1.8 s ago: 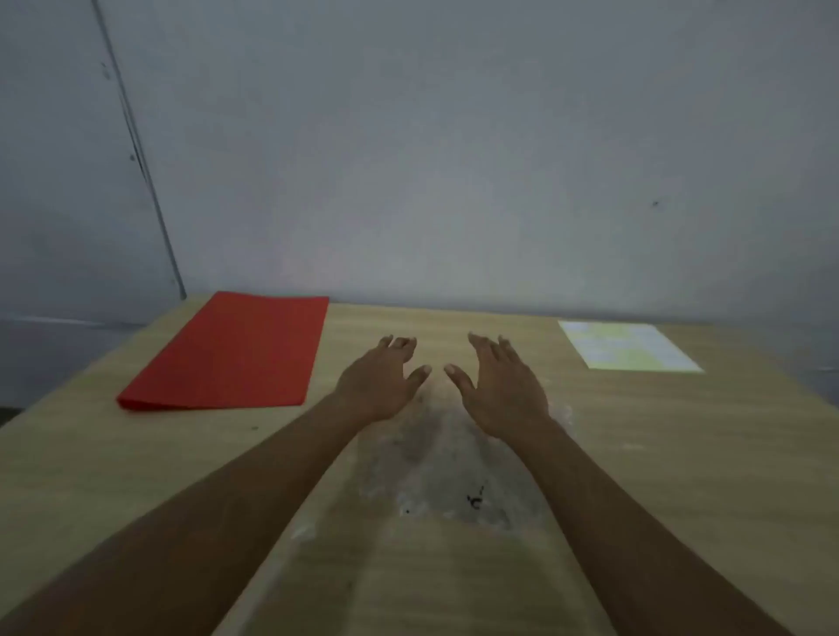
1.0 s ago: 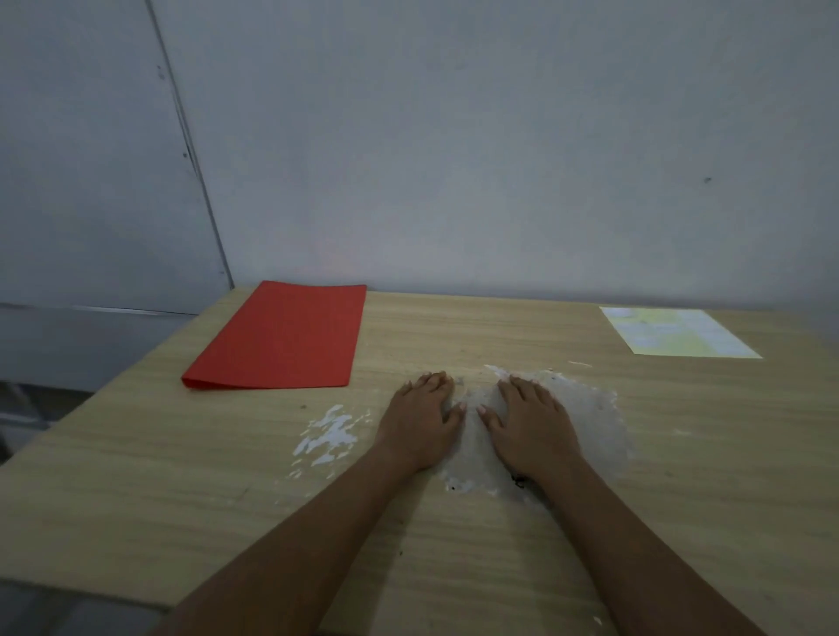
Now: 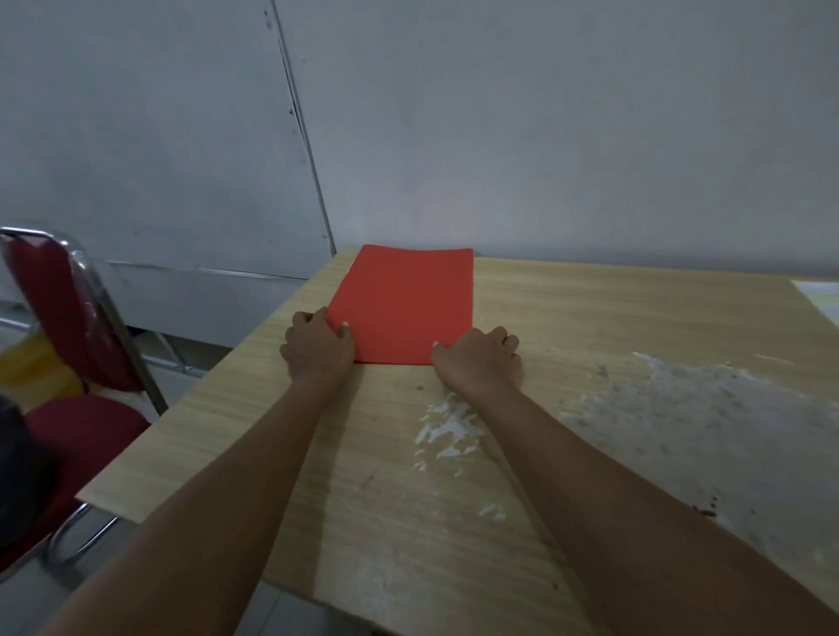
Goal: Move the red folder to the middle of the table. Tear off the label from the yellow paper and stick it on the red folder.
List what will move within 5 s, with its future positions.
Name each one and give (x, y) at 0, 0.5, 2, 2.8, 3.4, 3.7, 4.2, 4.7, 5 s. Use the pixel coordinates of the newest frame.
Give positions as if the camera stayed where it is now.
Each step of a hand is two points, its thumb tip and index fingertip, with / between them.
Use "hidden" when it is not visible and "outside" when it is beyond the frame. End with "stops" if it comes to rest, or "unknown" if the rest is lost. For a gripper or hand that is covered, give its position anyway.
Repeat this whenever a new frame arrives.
red folder: (408, 300) (418, 309) (640, 390) (615, 381) stops
yellow label sheet: (825, 300) (825, 300) (825, 300) (825, 300) (825, 300) (825, 300) outside outside outside
left hand: (344, 325)/(324, 316) (356, 329)/(334, 329) (589, 400)/(549, 364) (658, 430)/(630, 393) (836, 378)/(812, 346) outside outside outside outside/(826, 375)
right hand: (441, 343)/(464, 354) (482, 340)/(504, 332) (785, 462)/(817, 438) (736, 424)/(738, 393) outside outside outside outside outside

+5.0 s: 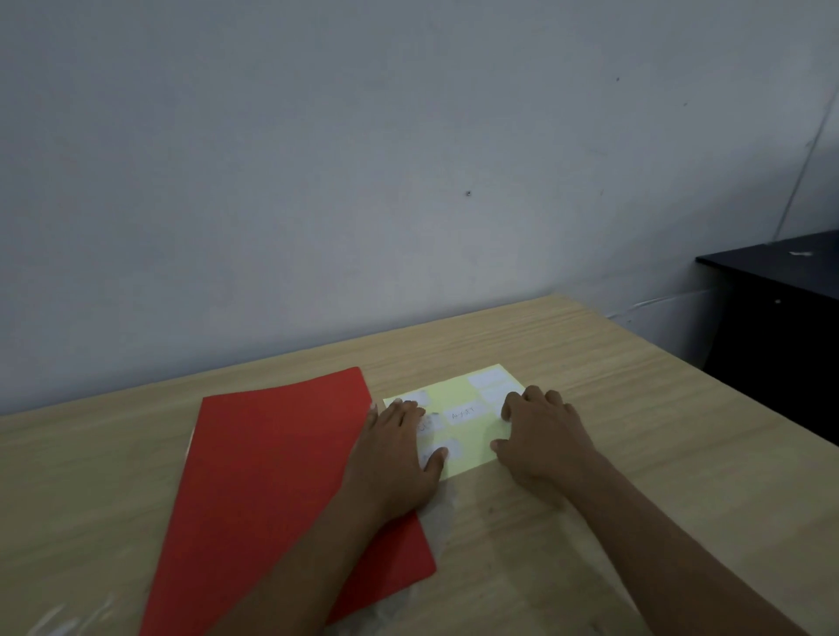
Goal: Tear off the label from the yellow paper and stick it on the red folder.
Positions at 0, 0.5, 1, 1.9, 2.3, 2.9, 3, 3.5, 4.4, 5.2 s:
small white label: (464, 413) (464, 413) (465, 416) (448, 401) (368, 406) (249, 404) (247, 406) (247, 412) stops
left hand: (443, 448)/(424, 408) (443, 449)/(423, 407) (443, 449)/(423, 406) (420, 393)/(407, 386) (340, 393)/(337, 400) (221, 396)/(215, 395) (220, 398)/(214, 397) (221, 406)/(217, 402) (230, 411)/(225, 406) (229, 418)/(218, 420)
right hand: (493, 442)/(504, 414) (479, 414)/(479, 401) (475, 405)/(479, 401) (475, 396)/(465, 390) (380, 397)/(374, 396) (263, 391)/(260, 380) (260, 393)/(258, 383) (256, 398)/(259, 391) (251, 416)/(250, 407) (236, 425)/(253, 404)

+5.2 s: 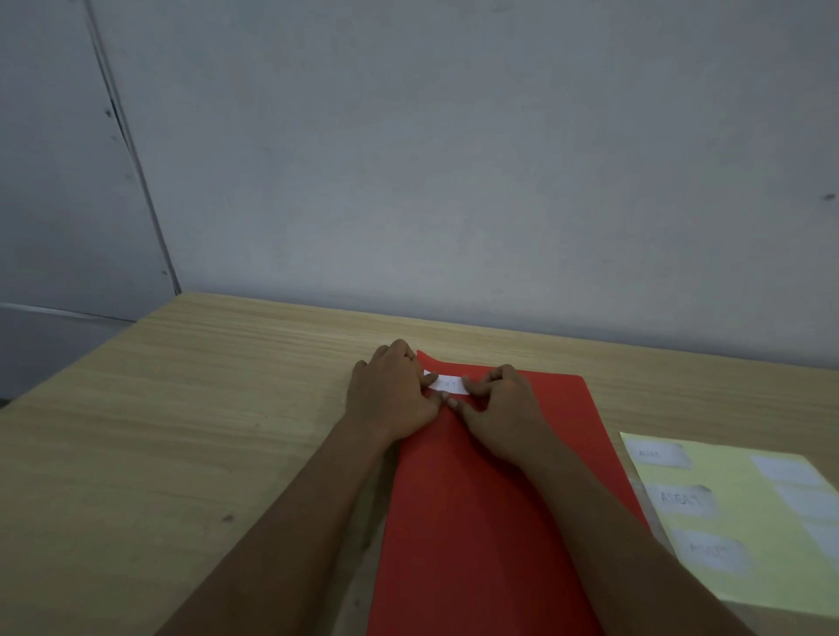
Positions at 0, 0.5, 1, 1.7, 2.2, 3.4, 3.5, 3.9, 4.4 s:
left hand: (447, 387)/(430, 383) (453, 397)/(430, 390) (457, 405)/(440, 380) (458, 407)/(433, 382) (458, 414)/(433, 378) (457, 421)/(430, 378) stops
right hand: (449, 397)/(463, 377) (451, 403)/(453, 386) (452, 401)/(455, 379) (460, 402)/(465, 381) (457, 401)/(458, 374) (453, 403)/(446, 372) (452, 402)/(446, 372) (456, 405)/(454, 388) (454, 404)/(465, 373)

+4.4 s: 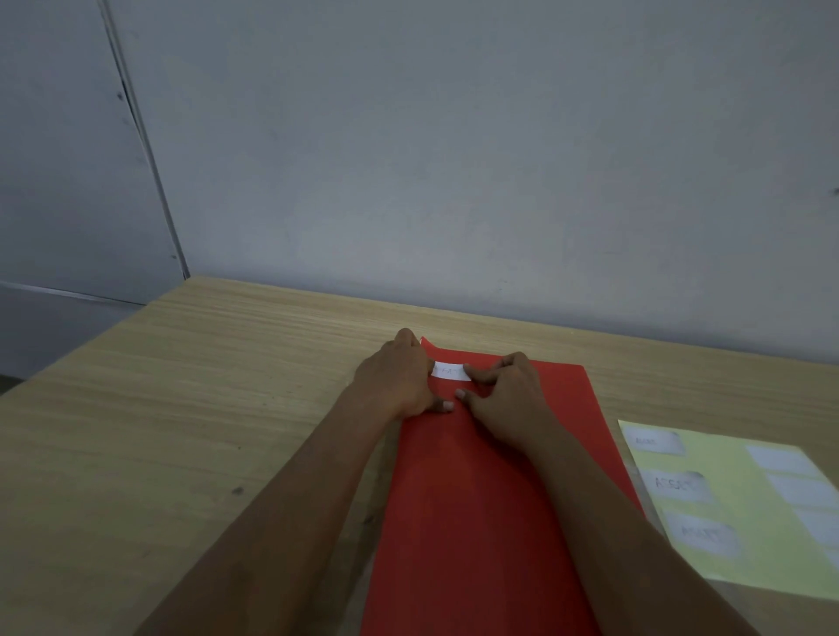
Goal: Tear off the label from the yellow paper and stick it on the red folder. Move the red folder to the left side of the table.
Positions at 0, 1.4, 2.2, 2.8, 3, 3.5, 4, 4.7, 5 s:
red folder: (494, 475) (503, 471) (393, 415) (324, 372) (324, 371) (320, 367) (298, 344) stops
small white label: (450, 371) (285, 297) stops
left hand: (454, 406)/(428, 367) (405, 465)/(376, 466) (265, 431)/(259, 422) (183, 364)/(184, 372) (185, 365)/(186, 369) (176, 364)/(174, 357) (437, 501)/(430, 447) (682, 546)/(643, 478) (710, 507)/(671, 453)
right hand: (457, 390)/(468, 360) (574, 544)/(658, 542) (439, 465)/(482, 447) (341, 393)/(371, 380) (342, 393)/(371, 380) (353, 391)/(376, 378) (464, 509)/(475, 452) (760, 535)/(750, 489) (796, 517)/(792, 475)

